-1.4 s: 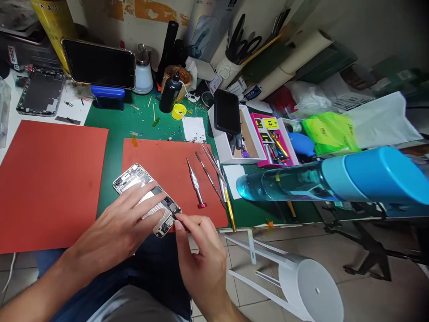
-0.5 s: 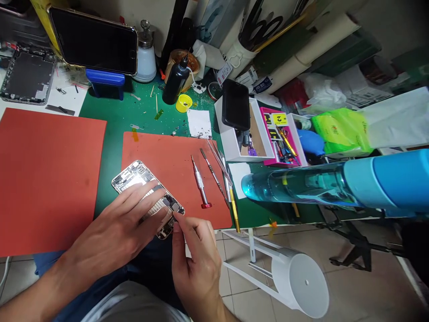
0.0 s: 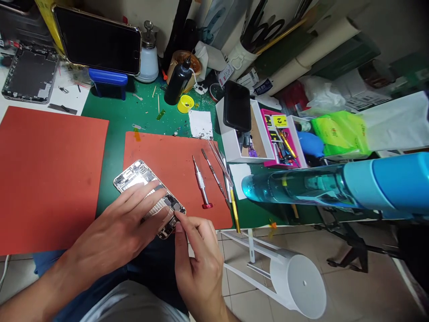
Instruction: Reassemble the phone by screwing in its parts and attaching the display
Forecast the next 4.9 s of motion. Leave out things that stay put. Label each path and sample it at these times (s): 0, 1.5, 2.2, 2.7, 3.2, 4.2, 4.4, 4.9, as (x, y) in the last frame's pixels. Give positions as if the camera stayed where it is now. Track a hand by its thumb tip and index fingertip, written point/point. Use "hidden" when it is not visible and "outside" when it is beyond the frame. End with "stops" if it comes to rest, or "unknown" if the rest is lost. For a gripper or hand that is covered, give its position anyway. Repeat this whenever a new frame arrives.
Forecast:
silver precision screwdriver with red cap: (200, 182) (200, 182) (180, 186) (186, 188) (185, 217) (213, 213) (237, 226) (253, 211)
left hand: (158, 224)/(169, 210) (152, 219)/(169, 213) (154, 219)/(165, 210) (153, 219)/(165, 211) (191, 194)/(176, 196) (173, 165)/(171, 171) (168, 162)/(168, 169) (154, 190)/(164, 181)
right hand: (182, 230)/(173, 213) (210, 212)/(205, 206) (186, 197)/(185, 204) (194, 202)/(187, 212) (196, 230)/(185, 243) (227, 233)/(215, 232) (250, 234)/(246, 235) (242, 206)/(265, 196)

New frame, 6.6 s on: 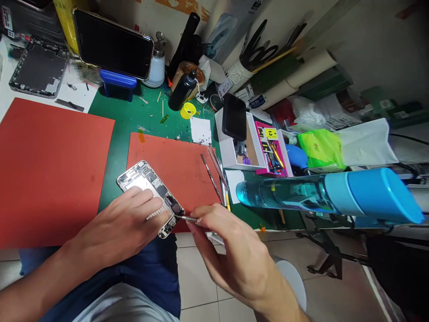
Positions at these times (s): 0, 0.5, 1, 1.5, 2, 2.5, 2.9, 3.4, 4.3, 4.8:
silver precision screwdriver with red cap: (196, 221) (198, 222) (202, 224) (204, 224) (217, 198) (200, 192) stops
right hand: (196, 227)/(189, 227) (200, 227)/(196, 224) (200, 226)/(198, 223) (203, 226)/(201, 220) (217, 204)/(227, 210) (206, 201)/(202, 198) (186, 221)/(186, 220) (187, 220)/(183, 218) (226, 191)/(219, 191) (233, 180)/(225, 184)

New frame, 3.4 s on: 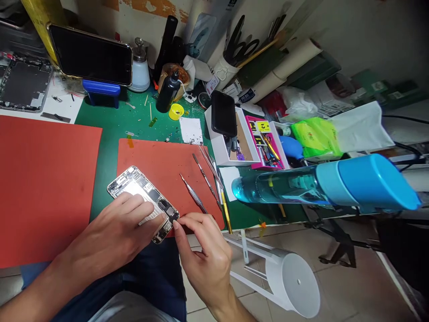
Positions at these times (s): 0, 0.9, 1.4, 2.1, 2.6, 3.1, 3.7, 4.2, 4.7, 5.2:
long metal tweezers: (212, 166) (212, 166) (211, 164) (240, 237) (218, 247) (216, 244) (216, 242) stops
right hand: (181, 224)/(176, 222) (219, 191)/(212, 191) (226, 179)/(219, 183) (214, 233)/(217, 227) (196, 234)/(200, 232) (194, 234)/(199, 233) (194, 233)/(198, 231) (194, 234)/(197, 229) stops

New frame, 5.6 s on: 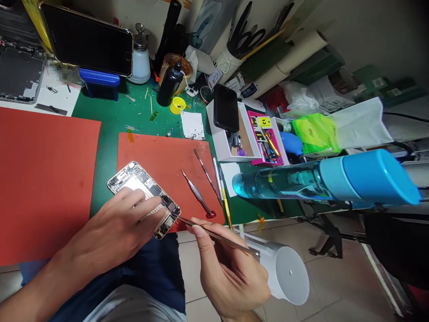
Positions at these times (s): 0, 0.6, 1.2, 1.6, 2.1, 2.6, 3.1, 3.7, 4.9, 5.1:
long metal tweezers: (220, 238) (200, 222) (191, 219) (190, 219) (193, 217) (189, 221) (187, 218) (184, 224) (233, 265) (226, 261)
left hand: (157, 222)/(166, 217) (155, 221)/(166, 216) (152, 221)/(164, 218) (153, 221)/(164, 217) (154, 221)/(164, 219) (152, 221)/(157, 221) (149, 218)/(157, 217) (152, 219)/(155, 221) (140, 215)/(158, 212) (139, 215)/(159, 212)
right hand: (197, 229)/(203, 225) (182, 210)/(179, 215) (177, 209)/(171, 213) (175, 209)/(169, 212) (181, 208)/(172, 211) (175, 210)/(168, 213) (175, 207)/(168, 212) (172, 211)/(161, 208) (268, 271)/(236, 259) (203, 248)/(204, 246)

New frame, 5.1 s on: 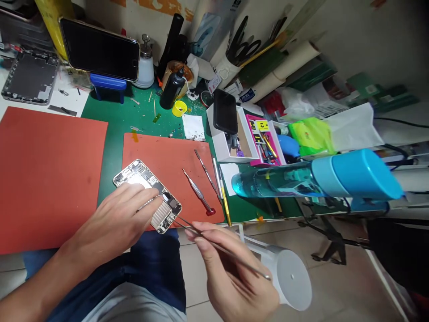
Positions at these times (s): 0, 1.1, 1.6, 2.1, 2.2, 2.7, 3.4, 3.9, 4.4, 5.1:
long metal tweezers: (224, 250) (217, 239) (231, 238) (228, 234) (227, 233) (229, 236) (230, 237) (224, 236) (227, 223) (223, 230)
left hand: (143, 209)/(162, 207) (154, 210)/(168, 205) (151, 204)/(162, 201) (159, 193)/(159, 200) (159, 193)/(158, 201) (156, 198)/(157, 206) (160, 200)/(159, 209) (156, 199)/(160, 205) (148, 204)/(159, 211) (146, 212)/(161, 221)
right hand: (203, 239)/(203, 236) (196, 229)/(196, 224) (207, 229)/(215, 227) (208, 228)/(215, 223) (208, 227)/(213, 222) (205, 228)/(213, 227) (205, 229)/(214, 226) (201, 227)/(209, 226) (211, 214)/(223, 215) (208, 216)/(221, 220)

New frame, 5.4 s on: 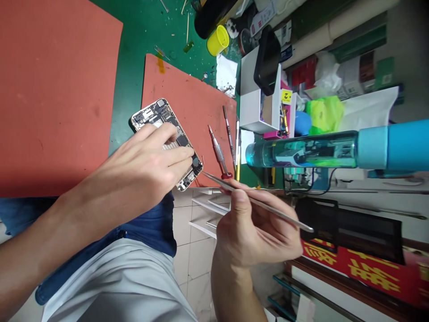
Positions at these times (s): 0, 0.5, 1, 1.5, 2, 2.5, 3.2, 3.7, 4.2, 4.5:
long metal tweezers: (257, 202) (253, 197) (253, 196) (250, 196) (254, 200) (250, 199) (248, 196) (250, 200) (252, 202) (253, 204)
left hand: (175, 165)/(183, 179) (174, 165)/(180, 182) (172, 165)/(189, 171) (171, 164)/(187, 173) (172, 165)/(188, 168) (164, 162)/(188, 167) (161, 161)/(187, 162) (158, 161)/(185, 163) (162, 160)/(190, 159) (166, 161)/(192, 158)
right hand: (236, 186)/(253, 188) (227, 185)/(245, 184) (229, 184)/(248, 184) (226, 184)/(244, 184) (227, 186)/(246, 185) (219, 186)/(241, 183) (216, 185)/(243, 180) (218, 188)/(243, 184) (220, 190)/(245, 186) (222, 191)/(245, 186)

